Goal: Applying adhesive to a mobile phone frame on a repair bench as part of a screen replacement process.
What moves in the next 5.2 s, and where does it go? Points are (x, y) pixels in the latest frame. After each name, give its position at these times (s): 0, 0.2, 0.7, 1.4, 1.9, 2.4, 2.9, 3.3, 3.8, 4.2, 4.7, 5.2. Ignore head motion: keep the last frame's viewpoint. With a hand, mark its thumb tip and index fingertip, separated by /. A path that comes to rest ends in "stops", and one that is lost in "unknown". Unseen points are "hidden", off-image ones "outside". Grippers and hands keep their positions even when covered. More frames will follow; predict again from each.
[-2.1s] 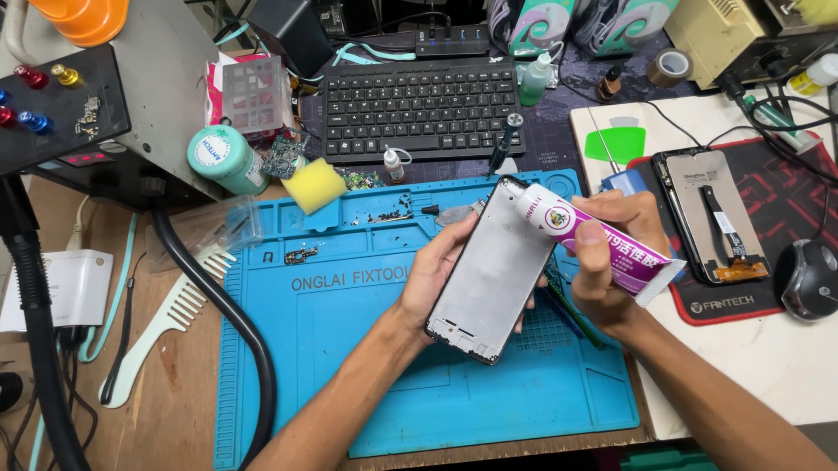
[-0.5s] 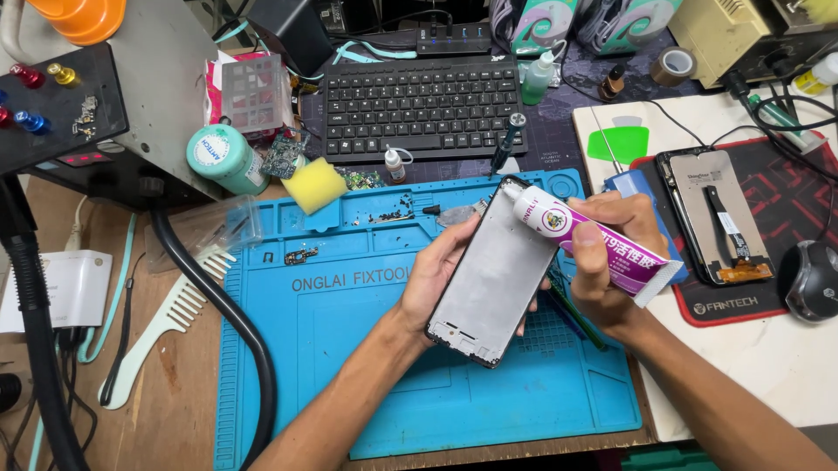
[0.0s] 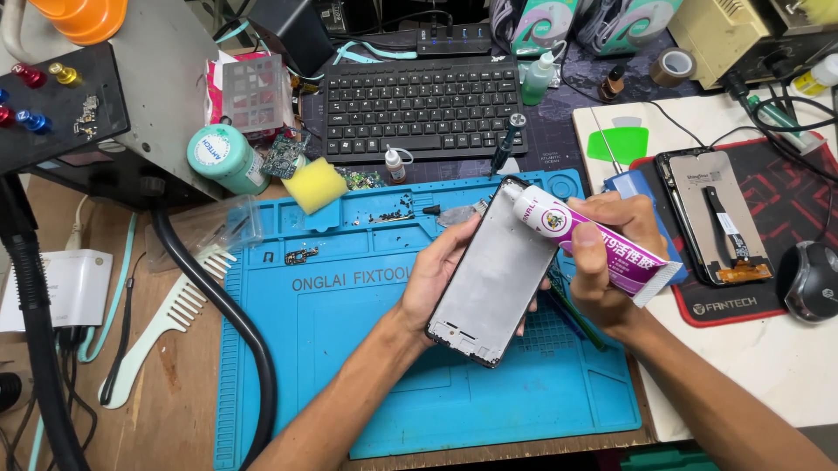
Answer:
purple and white glue tube: (597, 242) (591, 251) (591, 256) (570, 274) (575, 271) (579, 261) (595, 251) (592, 252) (589, 256) (594, 254) (589, 258) (587, 260)
right hand: (590, 219)/(584, 212) (583, 230)/(579, 221) (579, 246)/(571, 230) (550, 266)/(546, 247) (555, 262)/(546, 241) (560, 254)/(553, 237) (578, 232)/(570, 215) (575, 237)/(567, 221) (572, 239)/(564, 225) (574, 237)/(566, 223) (572, 240)/(565, 227) (571, 245)/(563, 230)

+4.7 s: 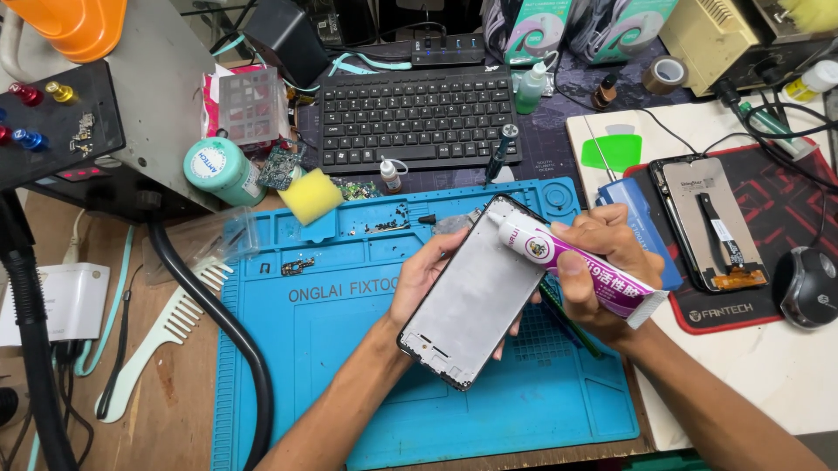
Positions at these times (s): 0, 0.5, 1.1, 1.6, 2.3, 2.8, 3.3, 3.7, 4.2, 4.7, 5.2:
silver and black phone frame: (478, 292) (478, 292) (478, 291) (477, 291) (466, 272) (434, 221) (463, 234) (488, 229) (495, 246) (502, 255) (499, 254)
purple and white glue tube: (581, 266) (579, 268) (574, 273) (576, 271) (607, 228) (612, 179) (560, 195) (565, 188) (553, 206) (559, 254) (532, 271)
left hand: (468, 225)/(531, 264) (467, 227)/(532, 265) (467, 227)/(530, 264) (467, 225)/(529, 267) (460, 214)/(510, 226) (364, 186)/(443, 166) (427, 201)/(463, 172) (446, 215)/(470, 174) (423, 200)/(506, 201) (429, 202)/(506, 193) (431, 201)/(507, 190)
right hand: (564, 248)/(557, 235) (563, 253)/(555, 238) (557, 259)/(550, 243) (559, 259)/(550, 243) (603, 224)/(592, 198) (619, 169)/(611, 138) (511, 222)/(552, 161) (512, 216)/(553, 154) (510, 228)/(527, 178) (556, 255)/(521, 214) (529, 266)/(504, 238)

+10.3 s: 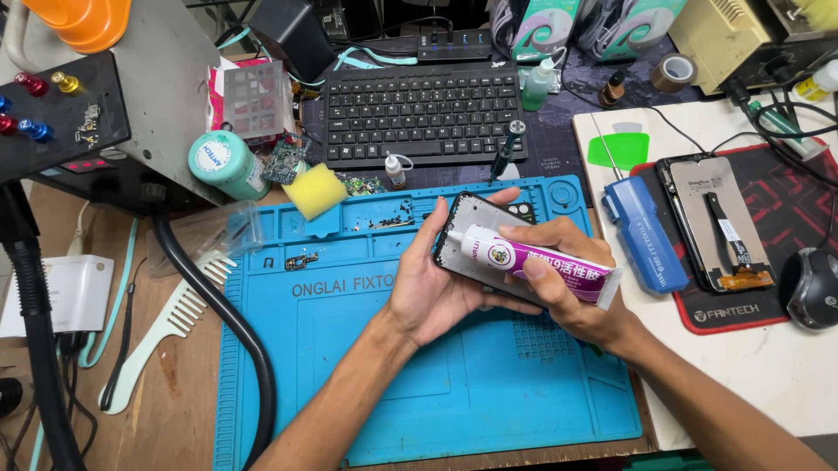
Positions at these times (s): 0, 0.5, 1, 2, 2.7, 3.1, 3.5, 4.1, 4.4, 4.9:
purple and white glue tube: (538, 263) (535, 269) (534, 269) (545, 264) (553, 255) stops
right hand: (527, 263)/(506, 230) (527, 264)/(509, 236) (527, 266)/(509, 236) (534, 265)/(514, 230) (543, 246)/(522, 214) stops

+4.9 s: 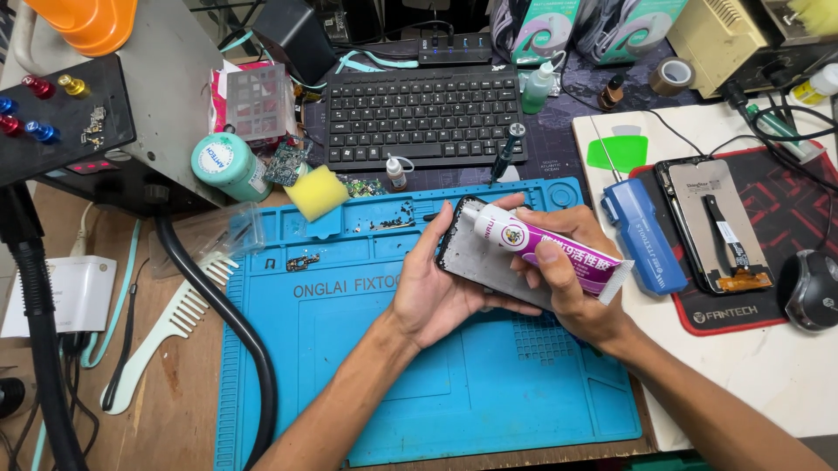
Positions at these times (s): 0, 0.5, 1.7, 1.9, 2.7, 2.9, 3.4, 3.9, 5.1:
right hand: (540, 245)/(523, 211) (540, 246)/(523, 212) (541, 245)/(523, 214) (539, 245)/(521, 214) (540, 245)/(521, 215) (540, 245)/(521, 214) (539, 248)/(519, 218) (538, 251)/(517, 224) (539, 256)/(517, 229)

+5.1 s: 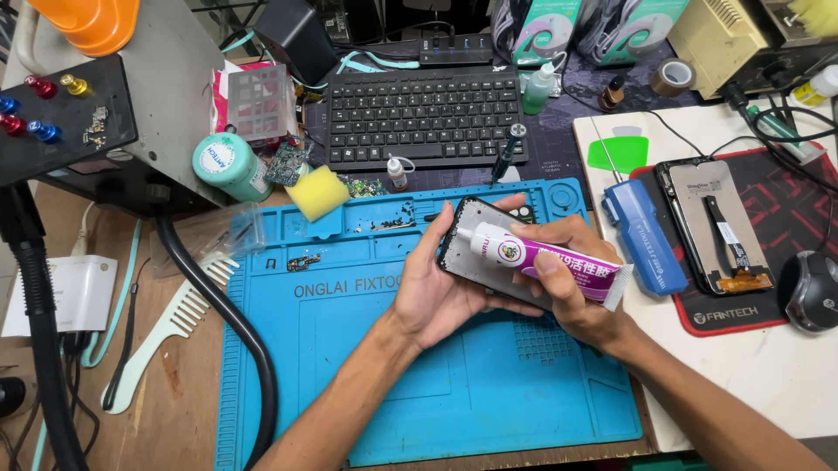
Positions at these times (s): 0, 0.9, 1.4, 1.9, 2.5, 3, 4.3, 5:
silver and black phone frame: (511, 256) (512, 257) (485, 208) (501, 222) (518, 238) (519, 237) (521, 240) (525, 242)
purple and white glue tube: (549, 263) (560, 250) (647, 221) (549, 288) (529, 290) (531, 289) stops
left hand: (446, 204)/(524, 199) (446, 204)/(524, 199) (399, 186)/(450, 156) (420, 196)/(490, 168) (445, 210)/(513, 180) (447, 210)/(515, 179) (453, 211)/(523, 183) (453, 213)/(524, 186)
right hand: (540, 257)/(518, 230) (552, 239)/(530, 208) (652, 215)/(640, 181) (526, 301)/(530, 251) (512, 297)/(500, 260) (516, 293)/(503, 261) (519, 293)/(504, 262) (523, 288)/(507, 259)

